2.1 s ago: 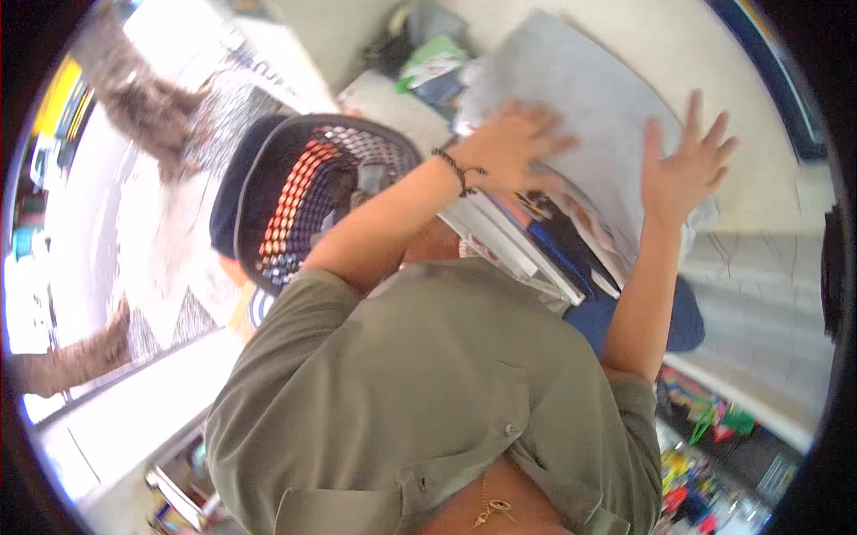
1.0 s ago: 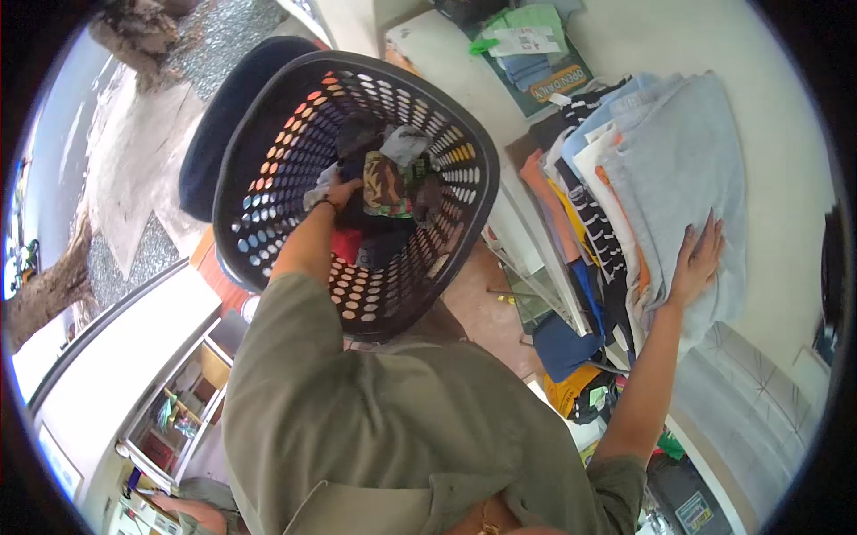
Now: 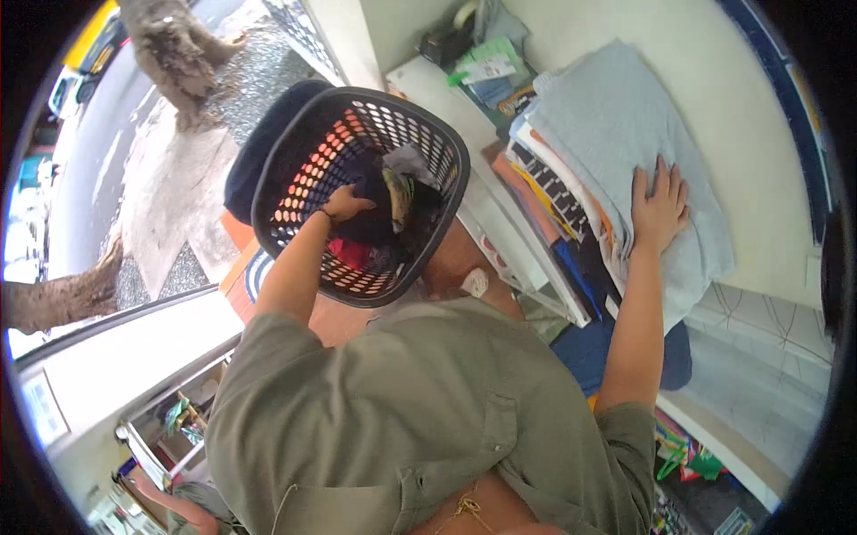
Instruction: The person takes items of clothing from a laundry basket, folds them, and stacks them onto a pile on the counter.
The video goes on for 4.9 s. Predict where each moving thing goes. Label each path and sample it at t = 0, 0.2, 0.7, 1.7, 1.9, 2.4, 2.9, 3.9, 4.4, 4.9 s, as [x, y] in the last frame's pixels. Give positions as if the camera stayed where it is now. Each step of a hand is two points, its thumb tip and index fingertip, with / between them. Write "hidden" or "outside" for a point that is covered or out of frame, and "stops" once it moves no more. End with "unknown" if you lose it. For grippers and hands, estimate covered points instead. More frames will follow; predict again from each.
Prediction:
navy knit garment: [367, 203] [350, 177] [551, 205] [695, 257] [685, 237] [688, 248] stops
black folded cloth: hidden hidden hidden hidden hidden [380, 192] [387, 199] [330, 105] [715, 76] [380, 107]
blue towel: hidden hidden hidden hidden hidden hidden hidden hidden [674, 209] [516, 189]
left hand: [373, 205]/[358, 187] [333, 188]/[333, 169] [484, 116]/[493, 99] [670, 251]/[676, 188] [616, 243]/[641, 197] [365, 193]/[362, 192] [386, 211]/[361, 204] [289, 126]/[303, 93] outside/[737, 25] [287, 106]/[304, 80]
right hand: [640, 172]/[663, 157] [640, 171]/[664, 158] [613, 210]/[568, 153] [738, 273]/[784, 290] [668, 224]/[700, 206] [679, 221]/[698, 204] [687, 224]/[703, 211] [682, 211]/[714, 189] [790, 192]/[758, 133] [526, 95]/[501, 86]

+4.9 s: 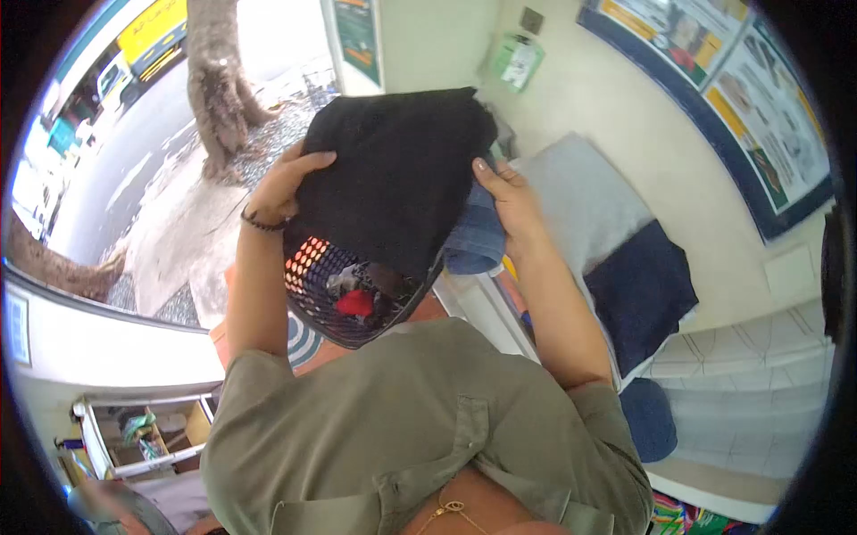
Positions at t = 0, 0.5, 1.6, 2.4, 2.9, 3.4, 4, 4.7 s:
black folded cloth: [388, 174] [320, 205] hidden [557, 232] stops
blue towel: [475, 234] [524, 232] [654, 301] [667, 234] [613, 244] [600, 233] stops
dark graphic beach T-shirt: hidden hidden hidden hidden hidden [379, 263] [387, 284] [382, 275]
left hand: [334, 152]/[345, 141] [306, 176]/[312, 154] [681, 272]/[677, 266] [584, 152]/[609, 154] [607, 236]/[613, 202] [384, 225]/[381, 230] [370, 282]/[360, 272] [363, 280]/[359, 276]
right hand: [475, 159]/[465, 158] [570, 200]/[561, 187] [673, 357]/[708, 313] [698, 338]/[705, 318] [626, 257]/[650, 247] [634, 259]/[651, 247] [647, 264]/[659, 256] [642, 262]/[657, 255]

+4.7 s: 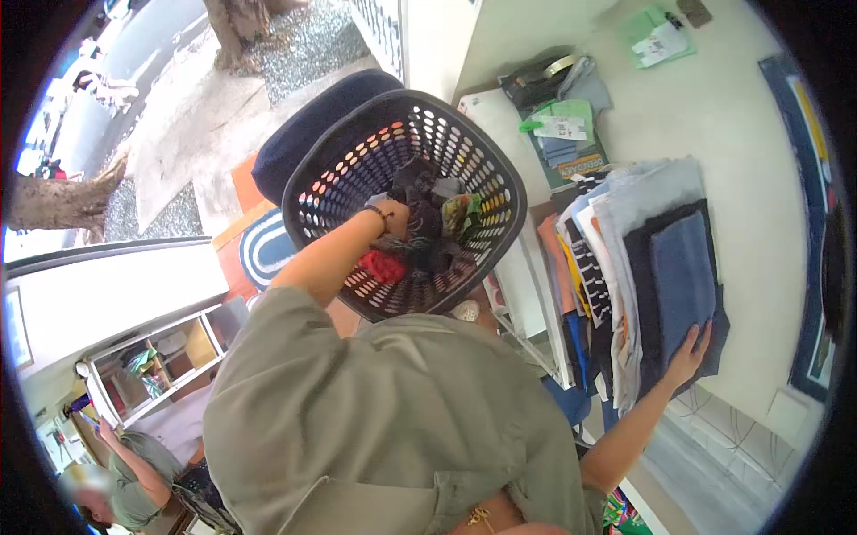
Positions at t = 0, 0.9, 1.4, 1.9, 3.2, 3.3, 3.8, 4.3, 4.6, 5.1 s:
dark graphic beach T-shirt: [420, 225] [441, 207] [575, 187] [743, 380] [680, 247] stops
dark camouflage boxer shorts: hidden hidden hidden hidden [422, 203] [422, 203] [424, 188] [420, 217] [400, 226] [396, 239]
left hand: [399, 231]/[393, 223] [393, 204]/[409, 183] [532, 150]/[554, 128] [782, 331]/[783, 317] [491, 161]/[486, 162] [431, 167]/[423, 173] [430, 199]/[409, 192] [401, 198]/[399, 198] [384, 200]/[381, 197] [386, 217]/[385, 216]
right hand: [697, 326]/[710, 321] [666, 446]/[692, 413] [669, 496]/[704, 465] [733, 458]/[739, 424] [697, 299]/[717, 291] [689, 294]/[706, 284] [691, 294]/[701, 283] [689, 297]/[703, 288] [685, 302]/[707, 296] [683, 309]/[707, 301]

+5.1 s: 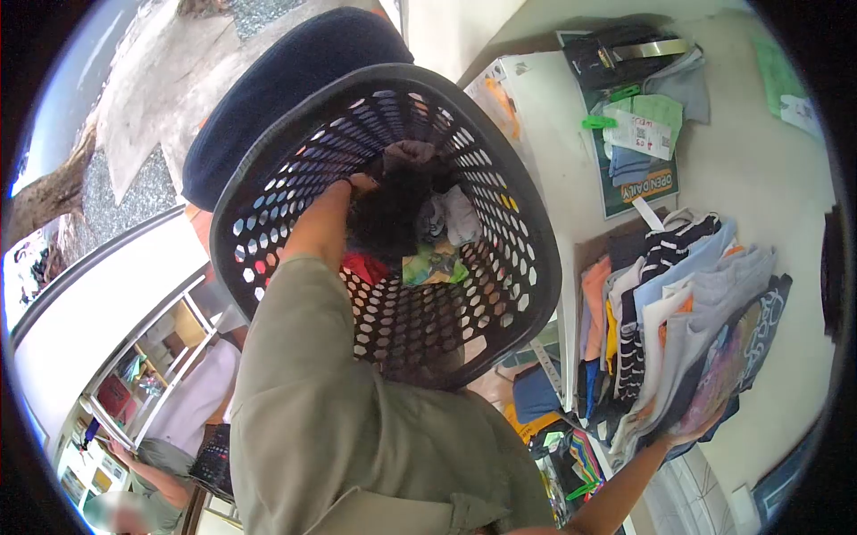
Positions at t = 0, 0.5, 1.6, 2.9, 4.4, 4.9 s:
dark camouflage boxer shorts: [388, 217] [402, 261] [414, 417] hidden [697, 426] [694, 423]
grey underwear: hidden [405, 165] [379, 141] [406, 185] [406, 185] [428, 198]
left hand: [376, 187]/[374, 183] [372, 232]/[355, 205] [338, 297]/[286, 243] unknown
right hand: [704, 405]/[727, 395] [716, 405]/[731, 391] [486, 422]/[482, 436] unknown

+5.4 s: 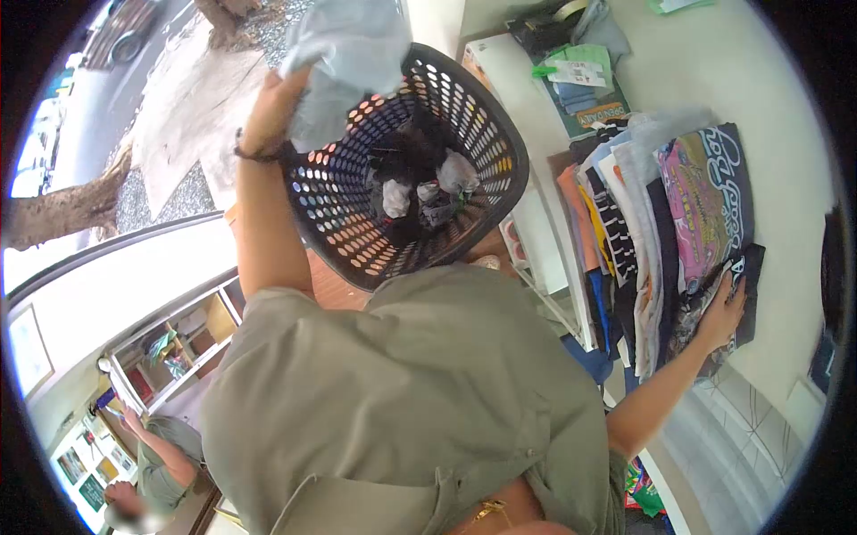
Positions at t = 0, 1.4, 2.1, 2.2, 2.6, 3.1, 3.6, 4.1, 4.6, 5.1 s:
grey underwear: [345, 60] [374, 154] stops
green patterned underwear: hidden [443, 210] [392, 149] [418, 149] [570, 252] [804, 231] [747, 223] stops
paper tags with green clip: [576, 68] [576, 68] [576, 68] [576, 68] [576, 68] [576, 68] [576, 68] [574, 64] [592, 154] [499, 273]
small light blue cloth: [577, 98] [577, 98] [577, 98] [577, 98] [577, 98] [577, 98] [577, 98] [577, 98] [539, 137] [451, 230]
left hand: [312, 62]/[324, 71] [424, 205]/[424, 196] [375, 133]/[380, 106] [400, 142]/[402, 105] [545, 195]/[579, 188] [503, 182]/[507, 177] [555, 147]/[561, 129] [551, 74]/[532, 65] [567, 132]/[566, 84] [481, 258]/[473, 225]
right hand: [728, 275]/[746, 275] [730, 276]/[743, 277] [728, 276]/[743, 278] [736, 281]/[752, 278] [563, 267]/[580, 226] [774, 235]/[798, 219] [754, 266]/[779, 259] [730, 289]/[745, 286] [703, 260]/[742, 236] [510, 213]/[505, 185]

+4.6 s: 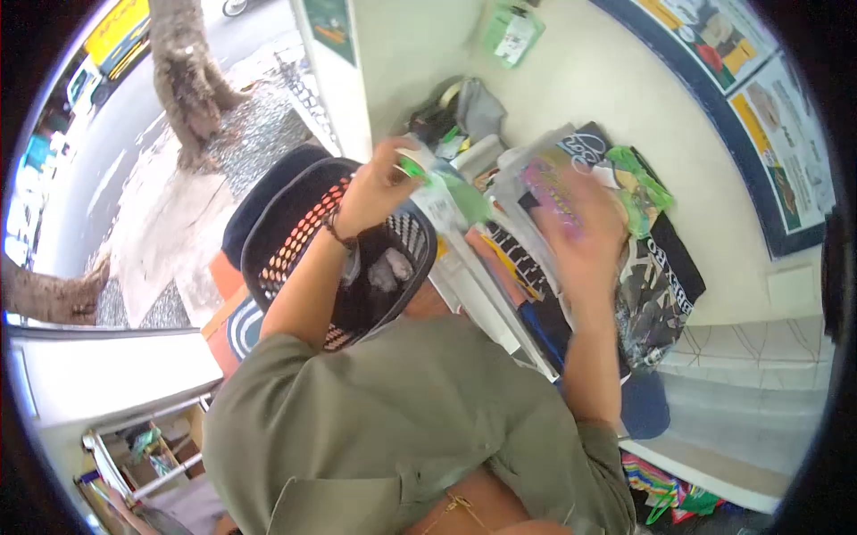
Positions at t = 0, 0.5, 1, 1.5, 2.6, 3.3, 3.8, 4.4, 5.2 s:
paper tags with green clip: [449, 190] [408, 297] [390, 306] [379, 290] [500, 350] [510, 441] [530, 427] [523, 423] hidden
small light blue cloth: [434, 203] [364, 273] [351, 279] [343, 255] hidden hidden [522, 419] [529, 423] [539, 427]
left hand: [422, 180]/[414, 149] [388, 287]/[380, 268] [368, 290]/[357, 276] [354, 265]/[348, 258] [531, 338]/[521, 340] [482, 465]/[475, 451] [503, 452]/[502, 451] [505, 440]/[502, 436] [539, 438]/[548, 431]
right hand: [546, 213]/[568, 176] [394, 243]/[390, 229] [377, 239]/[375, 232] [387, 226]/[385, 224] [554, 370]/[557, 352] [467, 452]/[471, 449] [491, 452]/[492, 453] [494, 450]/[491, 443] [522, 445]/[546, 439]

